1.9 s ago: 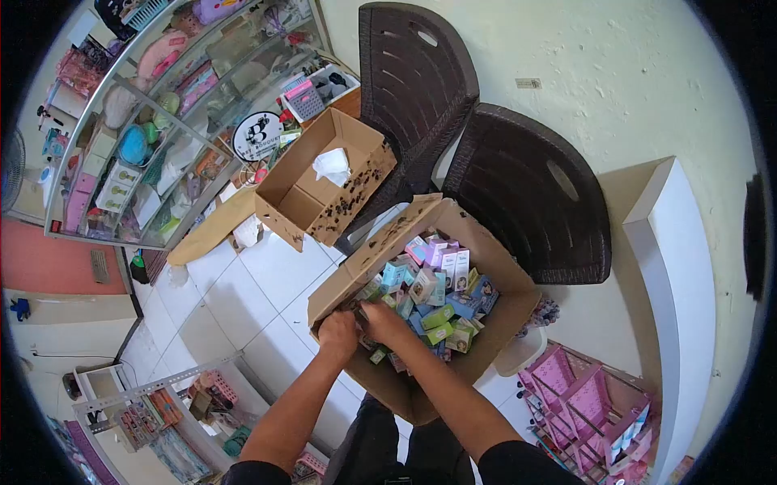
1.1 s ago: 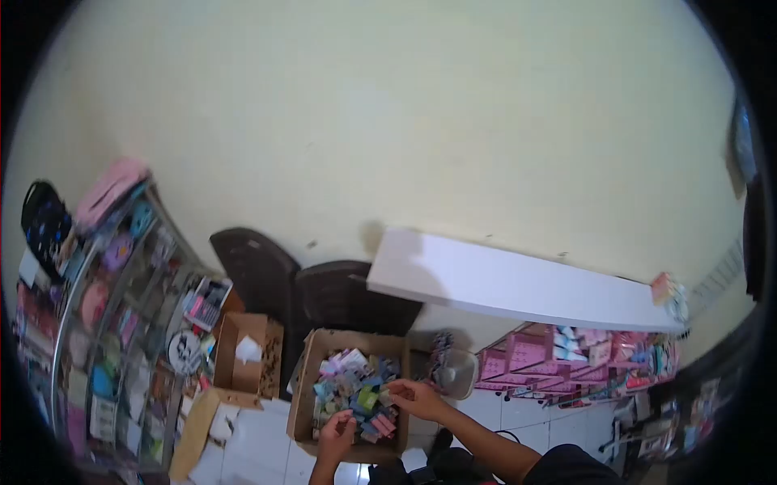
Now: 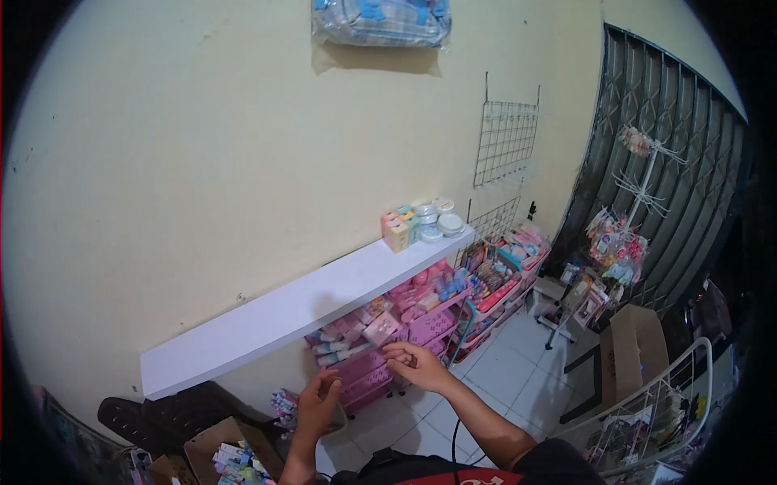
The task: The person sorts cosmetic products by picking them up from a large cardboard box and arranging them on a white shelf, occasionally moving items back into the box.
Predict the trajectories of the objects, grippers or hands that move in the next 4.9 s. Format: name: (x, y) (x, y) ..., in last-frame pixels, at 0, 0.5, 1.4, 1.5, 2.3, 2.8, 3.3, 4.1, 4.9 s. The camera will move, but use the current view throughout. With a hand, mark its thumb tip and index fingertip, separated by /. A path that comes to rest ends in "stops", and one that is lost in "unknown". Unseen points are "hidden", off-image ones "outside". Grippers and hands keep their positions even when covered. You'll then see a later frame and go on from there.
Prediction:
cream perfume box: (398, 239) (398, 239) (401, 235) (402, 236) (387, 260) (366, 297) (281, 377) (192, 479) outside
teal green perfume box: (413, 230) (413, 230) (412, 224) (411, 224) (422, 246) (403, 282) (318, 353) (202, 450) outside
left hand: (338, 384)/(336, 374) (384, 326)/(381, 315) (401, 244)/(398, 224) (402, 244)/(398, 225) (387, 253)/(379, 244) (360, 283)/(354, 277) (263, 368)/(260, 361) (184, 475)/(178, 472) outside
right hand: (390, 364)/(383, 349) (427, 310)/(423, 297) (415, 233)/(413, 215) (416, 234)/(414, 215) (422, 250)/(420, 234) (405, 276)/(397, 262) (311, 345)/(298, 334) (195, 446)/(190, 439) outside

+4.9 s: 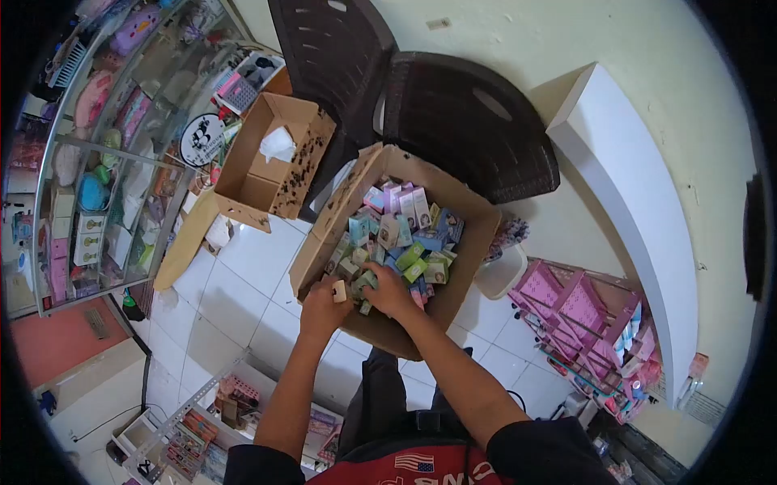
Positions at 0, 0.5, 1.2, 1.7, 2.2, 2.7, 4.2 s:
cream perfume box: (340, 291) (339, 296) (338, 296) (361, 286) hidden hidden hidden
left hand: (348, 302)/(336, 279) (346, 307)/(336, 283) (342, 310)/(339, 286) (357, 307)/(348, 288) (435, 331)/(435, 316) (628, 394)/(637, 373) (679, 405)/(685, 398)
right hand: (366, 288)/(366, 265) (364, 298)/(366, 278) (350, 308)/(346, 288) (374, 297)/(377, 281) (477, 345)/(478, 324) (629, 403)/(641, 381) (669, 433)/(674, 425)

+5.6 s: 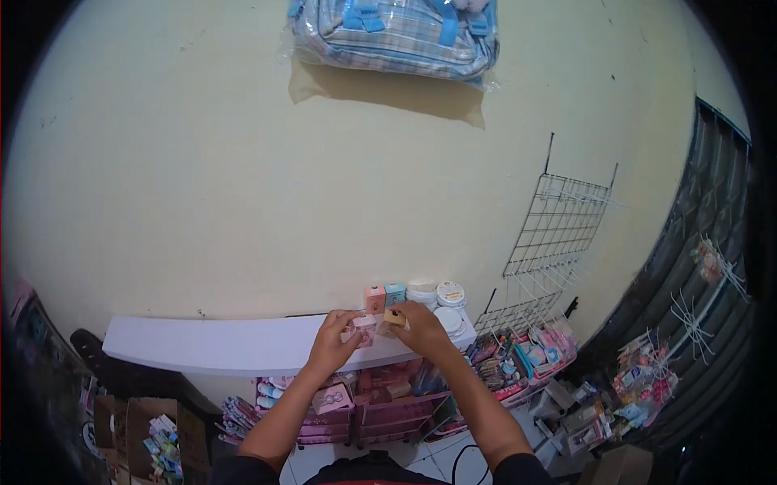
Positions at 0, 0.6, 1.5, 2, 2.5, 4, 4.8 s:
pink perfume box: (363, 330) (297, 390) (136, 453) (112, 442) (111, 439) (150, 470) hidden
yellow perfume box: (392, 320) (333, 376) (161, 438) (133, 428) (124, 420) (154, 465) hidden
left hand: (361, 333)/(360, 314) (286, 380)/(282, 367) (121, 446)/(119, 437) (100, 436)/(98, 429) (103, 436)/(100, 433) (152, 472)/(148, 468) (106, 411)/(104, 402)
right hand: (396, 326)/(393, 309) (328, 367)/(321, 356) (147, 424)/(144, 421) (121, 411)/(119, 413) (116, 404)/(114, 406) (153, 467)/(151, 460) (116, 411)/(116, 402)

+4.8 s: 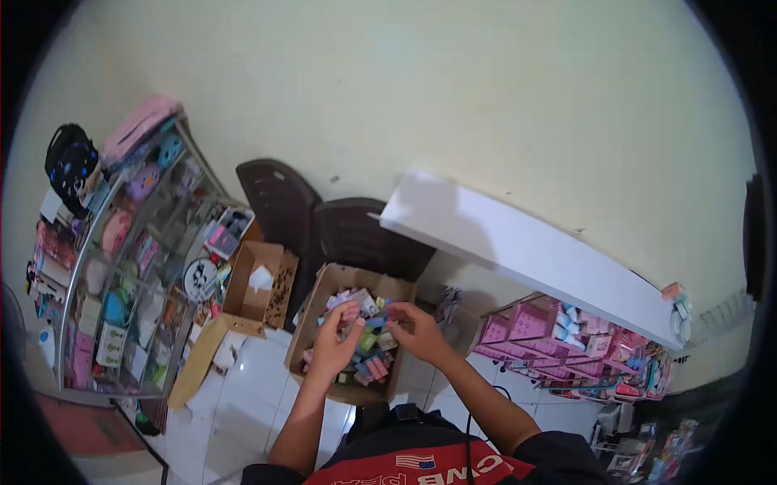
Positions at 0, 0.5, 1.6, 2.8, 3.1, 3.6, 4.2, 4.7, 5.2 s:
salmon perfume box: (671, 291) (671, 291) (671, 291) (669, 298) (662, 295) (621, 322) (531, 391) (446, 392) (362, 339)
light blue perfume box: (679, 297) (679, 297) (679, 297) (676, 299) (681, 300) (650, 321) (575, 369) (494, 367) (402, 317)
left hand: (362, 322)/(355, 303) (526, 345)/(527, 316) (674, 314)/(678, 302) (675, 308)/(682, 295) (676, 300)/(677, 287) (644, 317)/(637, 307) (553, 397)/(543, 382) (457, 403)/(442, 389) (356, 340)/(346, 331)
right hand: (389, 325)/(388, 307) (564, 350)/(570, 326) (680, 331)/(684, 322) (683, 303)/(685, 297) (683, 309)/(690, 297) (658, 322)/(661, 306) (585, 369)/(582, 357) (498, 367)/(489, 352) (398, 312)/(386, 300)

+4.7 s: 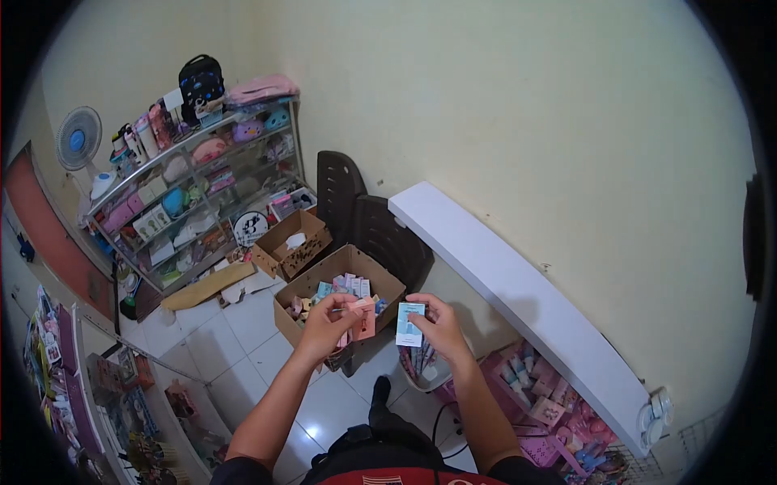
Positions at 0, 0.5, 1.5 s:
salmon perfume box: (362, 319) (334, 257) (312, 298)
light blue perfume box: (410, 325) (367, 259) (323, 297)
left hand: (358, 312)/(355, 299) (327, 257)/(325, 251) (316, 307)/(314, 297)
right hand: (409, 316)/(408, 300) (366, 258)/(363, 248) (325, 305)/(323, 296)

